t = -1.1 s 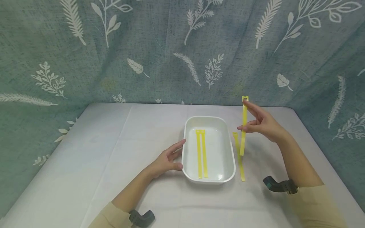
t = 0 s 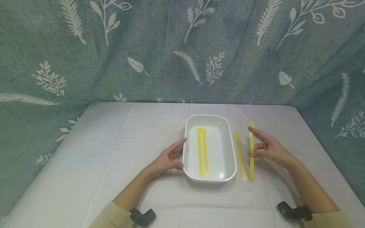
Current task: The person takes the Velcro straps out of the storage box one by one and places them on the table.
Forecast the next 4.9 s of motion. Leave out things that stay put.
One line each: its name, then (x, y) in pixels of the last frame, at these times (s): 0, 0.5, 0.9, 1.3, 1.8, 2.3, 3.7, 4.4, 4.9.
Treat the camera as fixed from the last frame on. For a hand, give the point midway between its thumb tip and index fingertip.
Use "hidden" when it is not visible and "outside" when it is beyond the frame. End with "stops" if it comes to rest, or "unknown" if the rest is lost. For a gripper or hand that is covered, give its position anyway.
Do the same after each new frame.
right hand: (242, 140) (240, 142) (239, 143) (239, 144) (238, 147) (237, 143) (216, 117) (192, 126) (193, 133)

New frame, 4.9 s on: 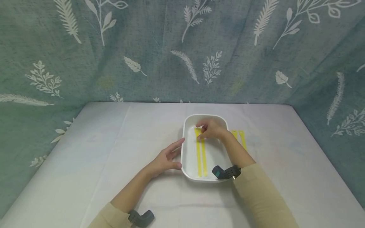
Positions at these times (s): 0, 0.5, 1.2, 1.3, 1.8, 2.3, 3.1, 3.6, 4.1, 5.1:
yellow Velcro strap: (198, 153) (195, 153) (193, 153) (193, 153) (189, 147) (192, 143) (195, 131) (198, 127) (205, 123) (233, 127)
right hand: (190, 133) (187, 134) (184, 136) (184, 136) (182, 131) (182, 123) (184, 119) (188, 114) (196, 110) (223, 114)

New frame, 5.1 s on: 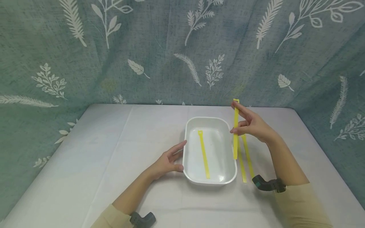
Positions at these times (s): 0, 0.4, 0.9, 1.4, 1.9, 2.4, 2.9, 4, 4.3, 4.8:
yellow Velcro strap: (236, 129) (247, 136) (258, 147) (260, 156) (257, 157) stops
right hand: (226, 116) (236, 123) (246, 134) (248, 144) (245, 146) (245, 150) (245, 148) (224, 124) (212, 119) (196, 123)

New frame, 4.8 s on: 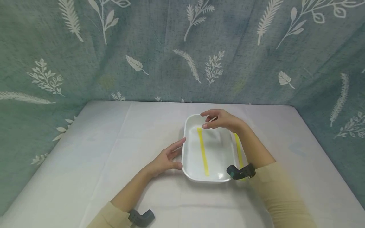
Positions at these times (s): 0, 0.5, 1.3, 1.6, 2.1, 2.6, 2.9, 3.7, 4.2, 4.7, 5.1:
yellow Velcro strap: (203, 151) (203, 151) (200, 151) (198, 149) (197, 146) (199, 142) (200, 141) (204, 132) (218, 129) (234, 131) (246, 136)
right hand: (196, 121) (193, 131) (189, 135) (190, 134) (187, 129) (188, 123) (189, 122) (193, 118) (208, 115) (223, 118) (234, 122)

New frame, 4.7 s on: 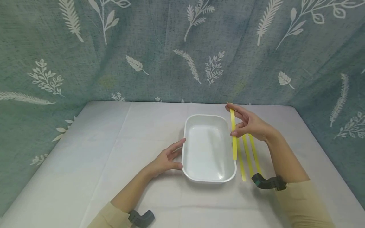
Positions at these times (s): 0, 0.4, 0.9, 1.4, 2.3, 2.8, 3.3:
yellow Velcro strap: (234, 131) (246, 136) (259, 143) (269, 153) (263, 157) stops
right hand: (223, 118) (234, 122) (246, 129) (255, 140) (250, 146) (252, 150) (251, 151)

